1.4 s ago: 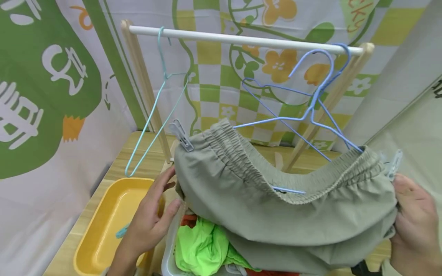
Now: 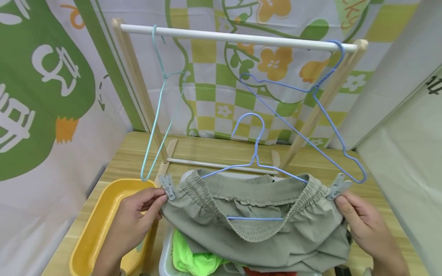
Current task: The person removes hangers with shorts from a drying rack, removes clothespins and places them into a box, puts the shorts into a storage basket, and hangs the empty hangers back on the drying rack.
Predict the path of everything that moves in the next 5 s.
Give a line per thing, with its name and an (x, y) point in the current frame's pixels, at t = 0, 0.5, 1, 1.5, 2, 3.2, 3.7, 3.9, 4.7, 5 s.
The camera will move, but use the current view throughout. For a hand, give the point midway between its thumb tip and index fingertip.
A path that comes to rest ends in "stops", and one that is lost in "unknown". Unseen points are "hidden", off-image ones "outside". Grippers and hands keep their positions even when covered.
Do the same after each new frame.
blue wire hanger: (255, 182) (251, 190) (254, 193) (254, 195) (252, 197) stops
gray clothespin: (167, 187) (165, 191) (169, 193) (170, 194) (171, 195) (158, 195) (133, 206) (130, 216) hidden hidden
gray clothespin: (338, 187) (324, 197) (324, 203) (324, 207) (325, 207) (328, 209) stops
left hand: (172, 197) (170, 200) (174, 202) (174, 202) (175, 194) (158, 195) (144, 205) (141, 215) (164, 209) (182, 202)
right hand: (339, 204) (324, 204) (332, 195) (322, 214) (326, 223) stops

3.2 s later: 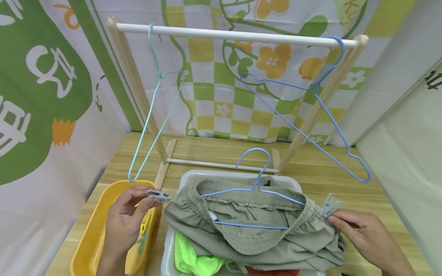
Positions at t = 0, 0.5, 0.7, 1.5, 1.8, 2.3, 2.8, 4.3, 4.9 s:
gray clothespin: (158, 196) (133, 208) (130, 218) hidden hidden hidden hidden hidden hidden
left hand: (158, 197) (144, 207) (142, 217) (164, 210) (182, 203) (184, 207) (184, 207) (316, 212) (335, 215)
right hand: (330, 221) (330, 221) (330, 221) (330, 221) (330, 221) (330, 211) (339, 201) (329, 221) (328, 223)

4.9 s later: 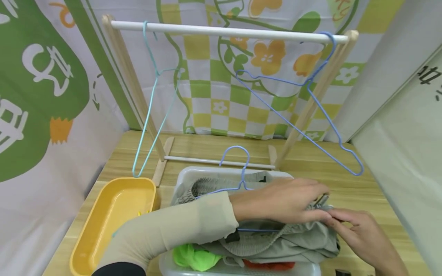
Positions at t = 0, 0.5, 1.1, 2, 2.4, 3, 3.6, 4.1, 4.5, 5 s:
gray-green shorts: (257, 232) (257, 232) (257, 232) (257, 232) (257, 232) (257, 232) (253, 217) (254, 215) (256, 215) (261, 215)
gray clothespin: (322, 201) (327, 205) (327, 194) (150, 202) (127, 219) hidden hidden (127, 232) stops
left hand: (328, 209) (323, 205) (328, 195) (156, 202) (137, 218) (153, 211) (184, 205) (190, 200) (205, 200) (205, 199)

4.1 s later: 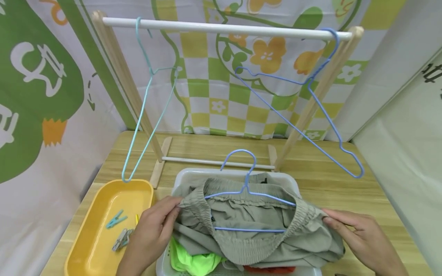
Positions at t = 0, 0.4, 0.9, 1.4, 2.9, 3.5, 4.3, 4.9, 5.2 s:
blue wire hanger: (247, 204) (240, 207) (240, 208) (220, 204) (223, 210) (229, 214) (289, 189) (299, 120) (289, 104)
left hand: (187, 204) (203, 204) (203, 203) (179, 200) (185, 203) (193, 204) (179, 227) (197, 239) (204, 244)
right hand: (324, 215) (324, 216) (323, 214) (326, 211) (324, 222) (317, 224) (386, 209) (383, 182) (368, 162)

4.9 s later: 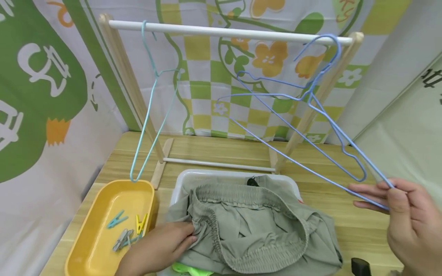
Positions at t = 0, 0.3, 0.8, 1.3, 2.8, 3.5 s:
gray-green shorts: (254, 228) (254, 228) (254, 228) (254, 228) (245, 229) hidden
blue wire hanger: (300, 123) (290, 107) (271, 108) (274, 109) (267, 105) (267, 105)
left hand: (198, 240) (204, 245) (203, 242) (191, 214) (194, 237) unknown
right hand: (383, 184) (369, 164) (343, 152) (330, 175) (294, 222) unknown

